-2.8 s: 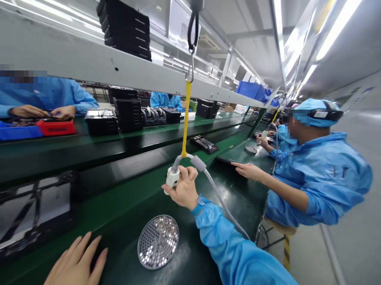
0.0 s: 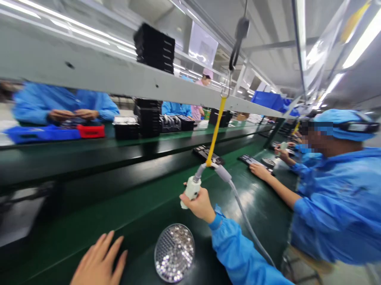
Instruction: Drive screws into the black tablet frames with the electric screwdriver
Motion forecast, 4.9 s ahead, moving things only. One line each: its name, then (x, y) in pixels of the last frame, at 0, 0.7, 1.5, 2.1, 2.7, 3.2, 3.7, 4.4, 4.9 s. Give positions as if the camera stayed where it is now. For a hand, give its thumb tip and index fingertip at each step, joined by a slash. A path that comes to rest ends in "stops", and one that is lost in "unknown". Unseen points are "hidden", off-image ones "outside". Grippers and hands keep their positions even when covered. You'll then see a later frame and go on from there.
white electric screwdriver: (191, 191) (189, 190) (189, 192) (189, 193) (190, 193) (190, 192) (202, 187) (177, 223) (175, 225)
right hand: (178, 195)/(184, 196) (179, 196)/(181, 193) (178, 198)/(179, 192) (177, 198)/(178, 192) (179, 198)/(180, 190) (178, 198)/(180, 193) (189, 194)/(189, 186) (153, 243)/(157, 231) (151, 245)/(155, 232)

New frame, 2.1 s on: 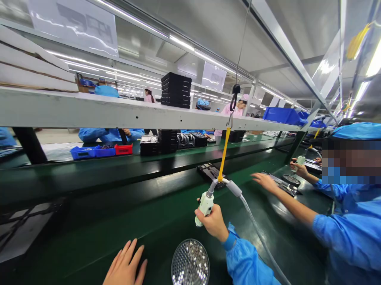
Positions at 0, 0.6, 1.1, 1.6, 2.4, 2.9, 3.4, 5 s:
white electric screwdriver: (205, 207) (206, 207) (206, 206) (217, 200) (195, 233) (193, 234) (194, 235) (211, 190)
black tablet frame: (211, 173) (211, 173) (211, 173) (211, 173) (211, 173) (211, 173) (211, 173) (177, 183)
left hand: (144, 262)/(140, 247) (142, 264)/(142, 251) (142, 263)/(141, 250) (147, 263)/(148, 249) (148, 261)/(148, 249) (148, 262)/(147, 249) (148, 262)/(147, 250) (177, 198)/(184, 189)
right hand: (194, 210)/(195, 206) (196, 211)/(197, 204) (195, 210)/(197, 206) (205, 206)/(205, 199) (175, 249)/(177, 239) (173, 251)/(175, 239) (174, 251)/(175, 240) (207, 197)/(206, 194)

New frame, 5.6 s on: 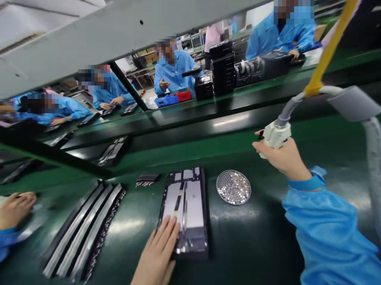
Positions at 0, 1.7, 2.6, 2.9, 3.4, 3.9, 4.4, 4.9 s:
white electric screwdriver: (274, 136) (272, 143) (272, 140) (274, 139) (266, 138) (212, 176) (205, 176) (204, 176)
black tablet frame: (185, 210) (182, 229) stops
small black wired component: hidden hidden (196, 177) (198, 182) (201, 192) (205, 194) stops
left hand: (165, 250)/(181, 225) (161, 179)/(159, 177) (201, 176)/(204, 177) (205, 191)/(207, 178) (211, 205)/(210, 187) (217, 216)/(213, 196) stops
right hand: (254, 143)/(257, 139) (248, 150)/(256, 144) (248, 146)/(253, 140) (249, 146)/(255, 137) (249, 142)/(256, 135) (201, 181)/(197, 174) (199, 181)/(194, 176) (199, 183)/(193, 178)

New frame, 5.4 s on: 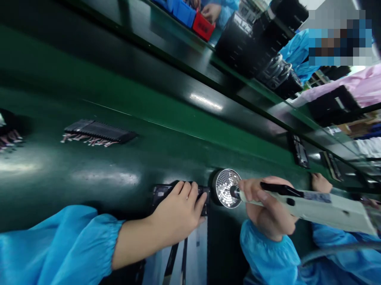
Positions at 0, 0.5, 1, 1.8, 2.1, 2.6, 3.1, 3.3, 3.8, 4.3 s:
white electric screwdriver: (310, 207) (291, 192) (283, 189) (319, 247) (290, 237) (278, 230) (272, 235) (272, 233) (301, 229) (370, 203)
black tablet frame: (177, 244) (177, 244) (177, 244) (177, 244) (177, 244) (177, 244) (177, 244) (177, 244) (177, 244) (177, 202)
left hand: (205, 215)/(205, 192) (201, 214)/(204, 193) (204, 214)/(205, 193) (206, 215)/(204, 189) (207, 216)/(205, 190) (207, 217)/(205, 191) (207, 216)/(204, 192) (207, 217)/(205, 190) (202, 218)/(202, 195) (176, 253)/(188, 237)
right hand: (259, 193)/(265, 183) (250, 183)/(257, 175) (245, 181)/(251, 173) (258, 215)/(268, 205) (231, 212)/(238, 204) (228, 211)/(232, 203) (221, 213)/(225, 211) (224, 213)/(229, 205) (246, 207)/(258, 193) (310, 183)/(323, 175)

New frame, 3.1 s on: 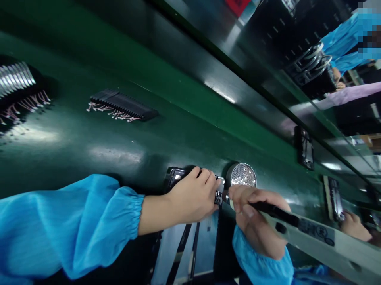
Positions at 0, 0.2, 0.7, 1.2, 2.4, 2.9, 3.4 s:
white electric screwdriver: (310, 235) (309, 233) (344, 234) outside (349, 182) (314, 189) (300, 184)
black tablet frame: (189, 230) (189, 230) (189, 230) (190, 186) (234, 54) stops
left hand: (218, 205)/(216, 182) (218, 205)/(218, 179) (214, 206)/(215, 184) (183, 232)/(195, 220) (211, 154)/(214, 141) (214, 157)/(217, 144) (213, 157)/(217, 144)
right hand: (245, 204)/(251, 203) (248, 205)/(257, 197) (273, 202)/(294, 190) (342, 188)/(360, 183) (312, 174)/(319, 164) (270, 177)/(277, 171) (259, 173)/(267, 167)

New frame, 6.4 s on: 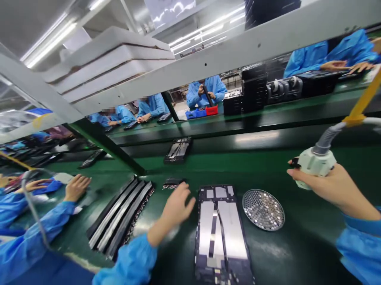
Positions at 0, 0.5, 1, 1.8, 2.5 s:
small black wired component: hidden hidden (212, 179) (230, 184) (235, 213)
left hand: (191, 202)/(191, 198) (185, 180)/(182, 179) (214, 181)/(214, 180) (235, 197)/(237, 194) (239, 233)/(237, 213)
right hand: (288, 171)/(292, 164) (286, 171)/(291, 164) (284, 170)/(290, 164) (279, 166)/(288, 161) (289, 168)/(295, 157)

